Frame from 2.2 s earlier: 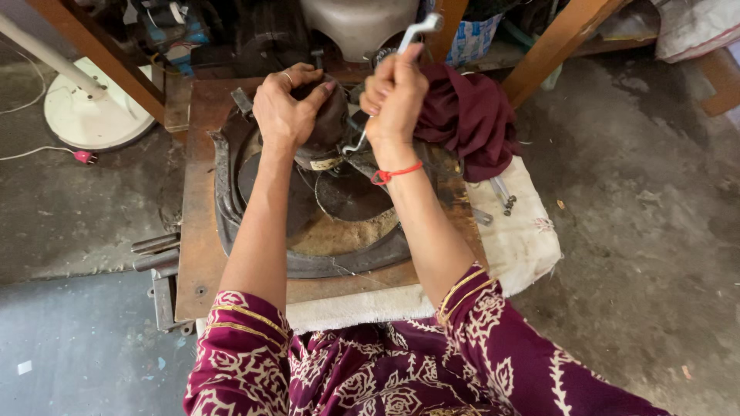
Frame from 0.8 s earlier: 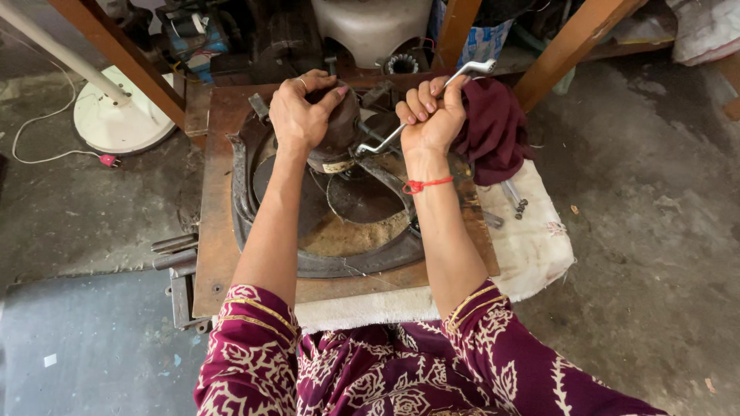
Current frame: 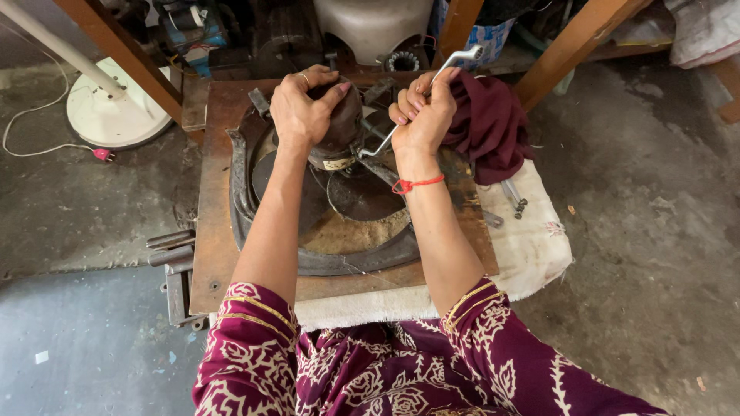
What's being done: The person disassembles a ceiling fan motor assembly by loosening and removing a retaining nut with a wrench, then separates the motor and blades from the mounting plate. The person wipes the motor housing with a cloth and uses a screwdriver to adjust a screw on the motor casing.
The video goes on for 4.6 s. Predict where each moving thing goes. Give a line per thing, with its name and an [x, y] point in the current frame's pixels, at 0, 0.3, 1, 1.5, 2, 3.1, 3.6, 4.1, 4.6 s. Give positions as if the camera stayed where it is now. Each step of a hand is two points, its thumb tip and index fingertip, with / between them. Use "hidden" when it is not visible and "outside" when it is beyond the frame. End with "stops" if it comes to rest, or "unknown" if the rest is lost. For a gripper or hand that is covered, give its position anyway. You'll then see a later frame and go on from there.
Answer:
silver offset ring wrench: [419, 102] [419, 101] [315, 192] [336, 212] [331, 209] [424, 105] [429, 117] [424, 115] [421, 101]
right hand: [459, 67]/[426, 92] [458, 67]/[424, 92] [280, 208]/[306, 200] [309, 255]/[331, 236] [303, 253]/[323, 233] [464, 70]/[434, 91] [478, 87]/[441, 108] [474, 85]/[437, 103] [464, 68]/[426, 97]

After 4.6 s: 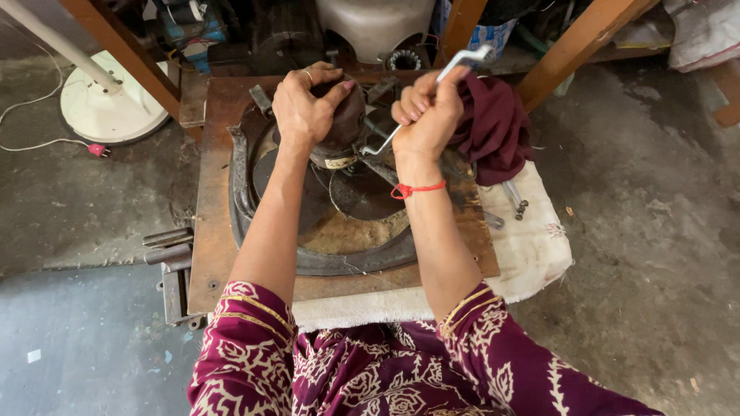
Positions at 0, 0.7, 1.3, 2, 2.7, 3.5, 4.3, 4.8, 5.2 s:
silver offset ring wrench: [424, 102] [405, 91] [405, 87] [323, 201] [337, 207] [426, 110] [421, 105] [311, 147] [335, 223]
right hand: [468, 69]/[430, 98] [437, 54]/[407, 96] [437, 49]/[409, 85] [285, 230]/[313, 212] [305, 227]/[330, 220] [475, 79]/[440, 100] [465, 71]/[428, 90] [292, 148]/[293, 150] [300, 276]/[324, 250]

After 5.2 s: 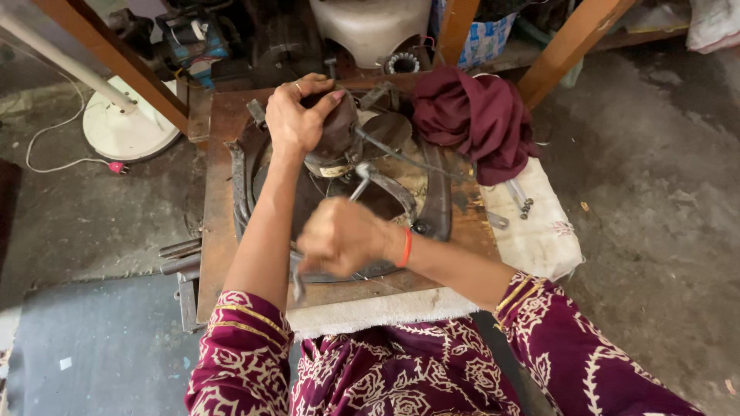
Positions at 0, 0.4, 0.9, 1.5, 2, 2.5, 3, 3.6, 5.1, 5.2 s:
silver offset ring wrench: [331, 229] [374, 135] [409, 106] [409, 104] [319, 212] [330, 219] [343, 190] [417, 107] [411, 110] [409, 106]
right hand: [298, 283]/[322, 257] [364, 136]/[362, 159] [449, 67]/[417, 96] [451, 63]/[417, 92] [278, 244]/[310, 227] [303, 271]/[330, 245] [339, 189]/[337, 199] [458, 70]/[427, 91] [449, 76]/[417, 96] [445, 74]/[413, 94]

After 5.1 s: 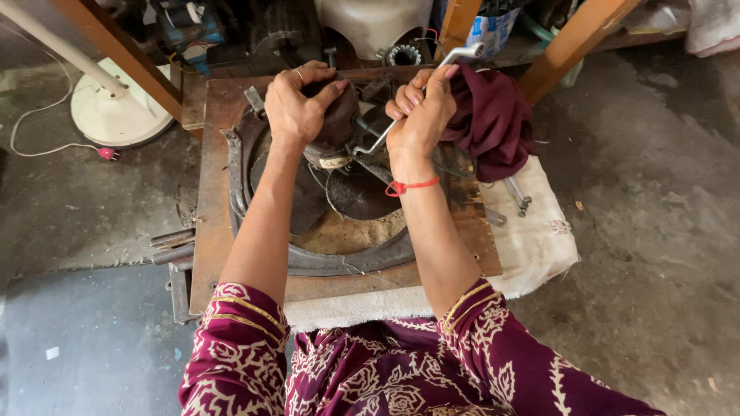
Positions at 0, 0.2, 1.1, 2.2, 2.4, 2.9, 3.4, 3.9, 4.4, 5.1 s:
silver offset ring wrench: [416, 101] [414, 97] [339, 210] [423, 103] [422, 104] [416, 101] [333, 104] [323, 224] [329, 222] [337, 228]
right hand: [456, 66]/[422, 87] [452, 64]/[419, 84] [300, 271]/[334, 238] [472, 67]/[437, 88] [470, 70]/[434, 91] [462, 65]/[425, 91] [338, 84]/[333, 115] [302, 265]/[325, 240] [312, 269]/[343, 239] [308, 257]/[334, 237]

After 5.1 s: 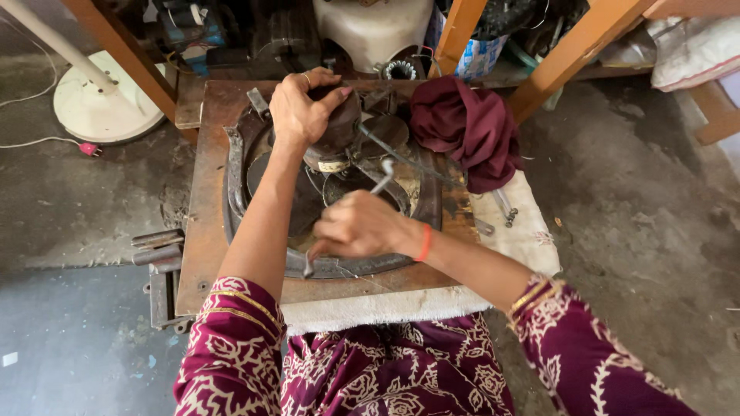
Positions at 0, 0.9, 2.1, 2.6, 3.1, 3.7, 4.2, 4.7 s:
silver offset ring wrench: [349, 217] [426, 209] stops
left hand: [346, 88]/[334, 76] [340, 88]/[330, 77] [362, 118]/[332, 77] [363, 118]/[332, 75] [362, 116]/[332, 75] stops
right hand: [305, 255]/[331, 237] [421, 117]/[424, 121] [353, 152]/[365, 146] stops

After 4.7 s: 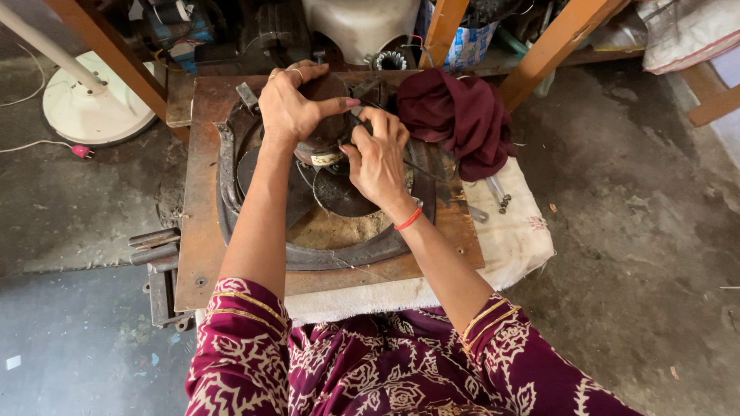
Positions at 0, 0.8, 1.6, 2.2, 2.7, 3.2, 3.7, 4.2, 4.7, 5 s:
left hand: [353, 104]/[321, 69] [350, 94]/[321, 68] [347, 94]/[321, 69] [346, 92]/[319, 67] [346, 93]/[319, 69] [347, 91]/[322, 67] [346, 90]/[322, 67] [342, 89]/[321, 68] [350, 97]/[328, 72] [352, 101]/[325, 71]

